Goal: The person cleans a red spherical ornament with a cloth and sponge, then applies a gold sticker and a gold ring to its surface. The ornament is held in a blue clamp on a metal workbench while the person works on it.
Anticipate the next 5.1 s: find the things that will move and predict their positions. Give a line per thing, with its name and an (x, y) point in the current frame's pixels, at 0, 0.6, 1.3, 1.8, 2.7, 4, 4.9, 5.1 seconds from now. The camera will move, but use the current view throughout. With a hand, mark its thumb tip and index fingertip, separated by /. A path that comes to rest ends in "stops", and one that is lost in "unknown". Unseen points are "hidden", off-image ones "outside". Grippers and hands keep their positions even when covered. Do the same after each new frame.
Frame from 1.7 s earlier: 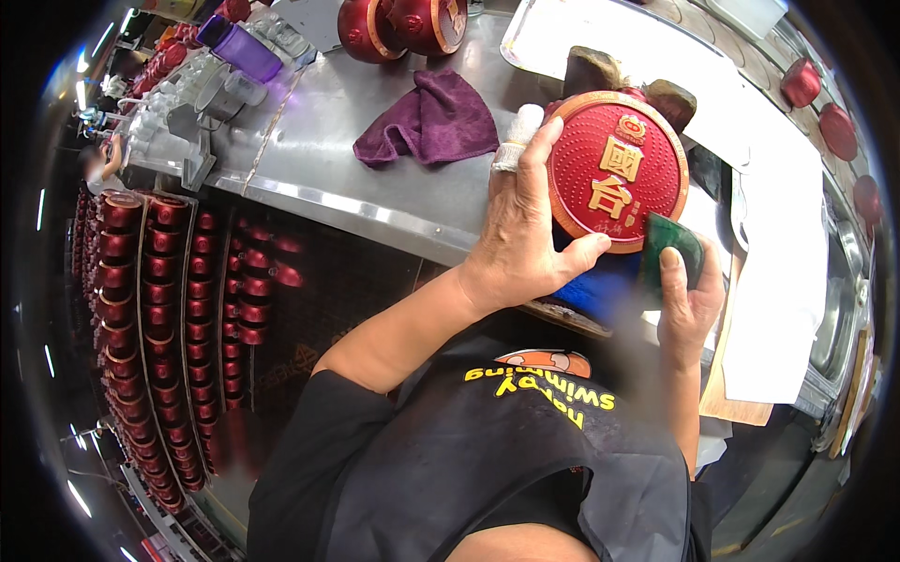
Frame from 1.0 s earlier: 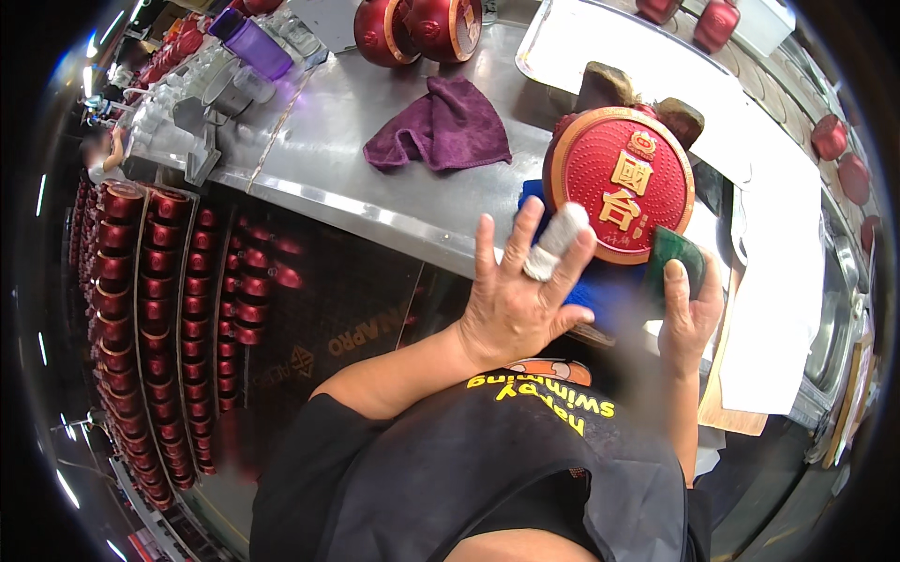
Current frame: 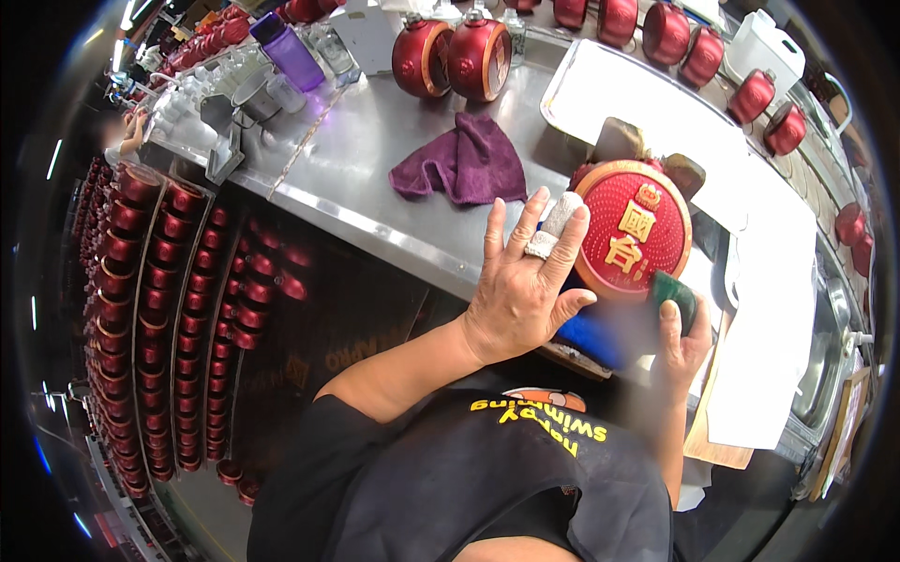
purple cloth: (463, 164) (458, 170) (662, 188) (634, 181) (615, 272) (554, 193) stops
green flat scraper: (672, 302) (687, 324) (703, 325) (711, 335) (703, 337) (666, 202) (676, 208) (699, 215)
left hand: (595, 302)/(581, 208) (516, 157)/(514, 129) (639, 198)/(650, 179) (676, 255)/(696, 245) (605, 320)/(618, 312) (616, 192)/(625, 175) (635, 193)/(651, 178) (633, 197)/(653, 183)
right hand: (665, 304)/(670, 293) (698, 318)/(698, 302) (703, 323)/(708, 308) (713, 334)/(717, 322) (703, 340)/(706, 327) (686, 224)/(687, 194) (686, 232)/(692, 200) (698, 231)/(705, 199)

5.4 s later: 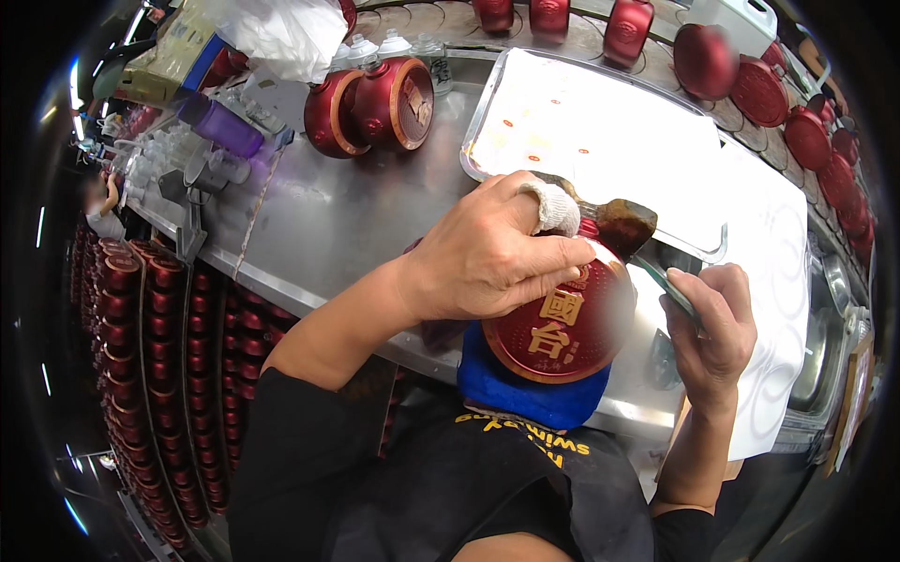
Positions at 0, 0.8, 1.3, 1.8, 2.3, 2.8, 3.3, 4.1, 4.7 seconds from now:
green flat scraper: (667, 288) (664, 298) (663, 295) (666, 300) (638, 247) (669, 305) (668, 315) stops
left hand: (566, 267)/(593, 248) (559, 244)/(577, 193) (594, 282)/(635, 232) (567, 262)/(577, 232) (565, 261)/(575, 236) (574, 251)/(579, 238) (567, 258)/(582, 230) (579, 232)/(572, 210) (580, 231)/(567, 213)
right hand: (666, 303)/(673, 273) (661, 299)/(662, 288) (660, 298)/(663, 287) (656, 301)/(664, 283) (638, 256)/(635, 229) (660, 308)/(669, 285) (657, 320)/(666, 297) (658, 325)/(666, 303) (658, 324)/(667, 305)

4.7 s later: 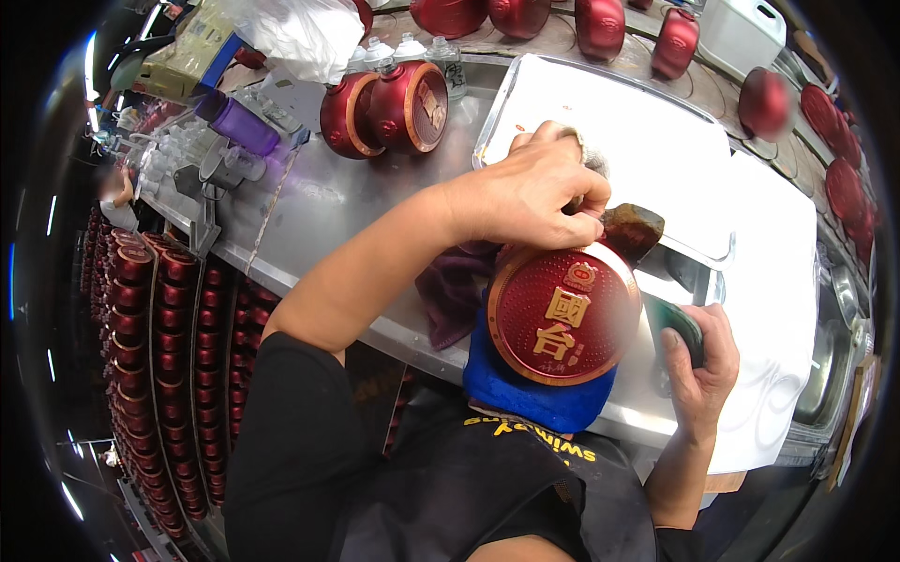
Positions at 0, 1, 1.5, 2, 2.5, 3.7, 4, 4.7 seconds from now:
purple cloth: (454, 292) (454, 292) (462, 278) (467, 268) (566, 239) (547, 239) (444, 259) (444, 259)
green flat scraper: (675, 327) (673, 333) (671, 344) (676, 360) (693, 365) (679, 342) (582, 294) (674, 343)
left hand: (588, 236)/(575, 218) (591, 276)/(634, 251) (529, 295)/(553, 236) (439, 272)/(446, 261) (575, 328)/(601, 296) (528, 311)/(545, 290) (507, 294)/(517, 251) (565, 313)/(600, 261)
right hand: (664, 330)/(673, 311) (665, 334)/(674, 317) (663, 342)/(672, 325) (669, 356)/(679, 341) (688, 366)/(697, 349) (669, 345)/(679, 327) (619, 306)/(605, 293) (665, 346)/(675, 330)

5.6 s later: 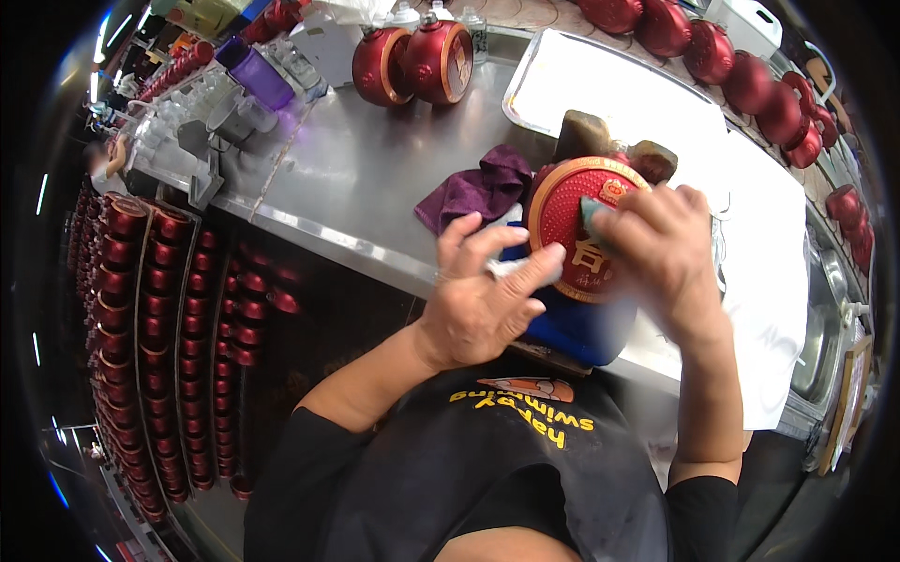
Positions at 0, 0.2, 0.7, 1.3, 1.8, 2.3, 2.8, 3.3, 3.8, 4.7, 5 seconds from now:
red round bottle with gold ring and lettering: (591, 226) (591, 226) (591, 226) (596, 224) (603, 280) (273, 382) (276, 334) (280, 325) stops
green flat scraper: (596, 216) (599, 289) (676, 304) (667, 287) (698, 281) (658, 251) (700, 239) hidden hidden (682, 315) (682, 315)
left hand: (543, 306)/(556, 253) (534, 280)/(541, 223) (588, 298)/(628, 260) (568, 139)/(586, 163) (664, 265)/(652, 205) (258, 355)/(249, 347) (270, 316)/(266, 328) (271, 319)/(262, 327) (262, 266)/(258, 251) (446, 175)/(452, 156) (601, 183)/(580, 91)
right hand: (614, 245)/(606, 227) (613, 291)/(612, 280) (666, 298)/(675, 287) (663, 307)/(679, 253) (680, 309)/(702, 268) (625, 295)/(621, 224) (643, 245)/(637, 192) (496, 5)/outside outside unknown

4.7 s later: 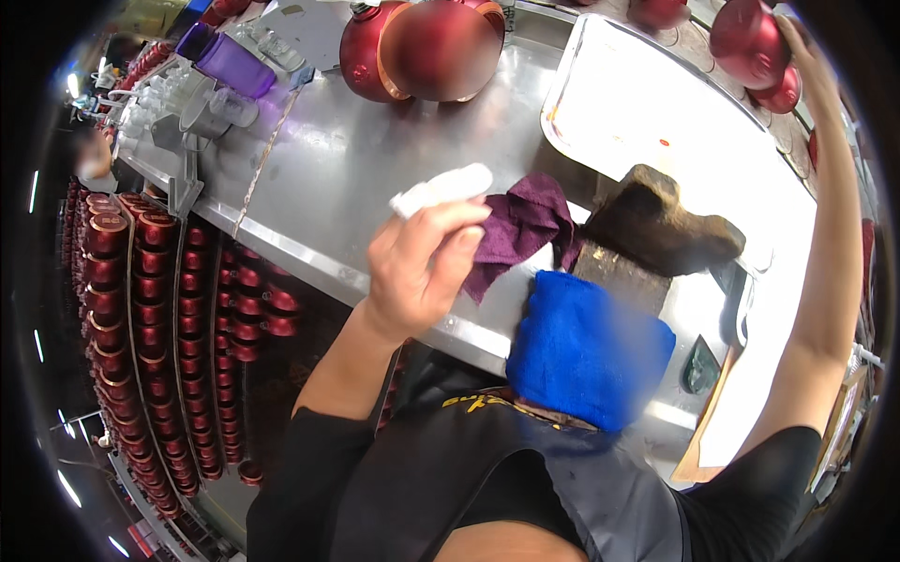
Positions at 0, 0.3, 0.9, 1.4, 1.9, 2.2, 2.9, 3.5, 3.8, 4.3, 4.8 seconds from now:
red round embossed bottle: hidden hidden (644, 286) (641, 305) (640, 306) (641, 305) (639, 298) (639, 310) (645, 304) stops
left hand: (470, 230)/(477, 203) (675, 309)/(676, 167) (641, 274)/(611, 195) (621, 311)/(602, 214) (616, 324)/(596, 220) (617, 319)/(598, 217) (625, 279)/(609, 209) (627, 340)/(588, 220) (629, 337)/(596, 222) (624, 338)/(598, 222) (622, 338)/(596, 223)

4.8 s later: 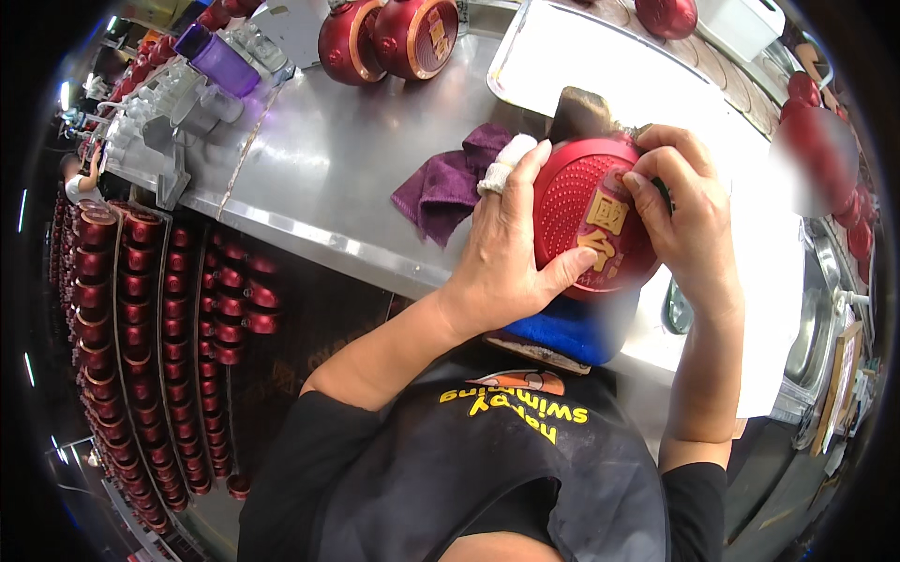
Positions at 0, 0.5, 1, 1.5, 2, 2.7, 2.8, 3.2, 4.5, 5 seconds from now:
red round embossed bottle: (595, 215) (598, 218) (602, 220) (598, 213) (576, 189) (583, 181) (591, 194) (597, 219) stops
green flat scraper: (678, 309) (678, 309) (678, 309) (678, 309) (678, 309) hidden hidden hidden (690, 210) (590, 290)
gold lettering sticker: (603, 225) (603, 225) (602, 230) (599, 221) (593, 192) (593, 192) (593, 192) (606, 222) (605, 230) (605, 230)
left hand: (587, 259)/(539, 144) (586, 250)/(541, 147) (611, 190)/(578, 137) (601, 174)/(571, 130) (536, 158)/(529, 119) (548, 158)/(534, 115) (557, 174)/(539, 125) (587, 253)/(539, 145) (598, 293)/(629, 187) (538, 246)/(543, 200)
right hand: (632, 177)/(646, 175) (666, 175)/(667, 154) (624, 251)/(631, 202) (620, 245)/(639, 189) (587, 299)/(619, 258) (624, 255)/(655, 207) (629, 243)/(663, 190) (608, 258)/(673, 198) (679, 207)/(687, 191) (603, 300)/(602, 292)

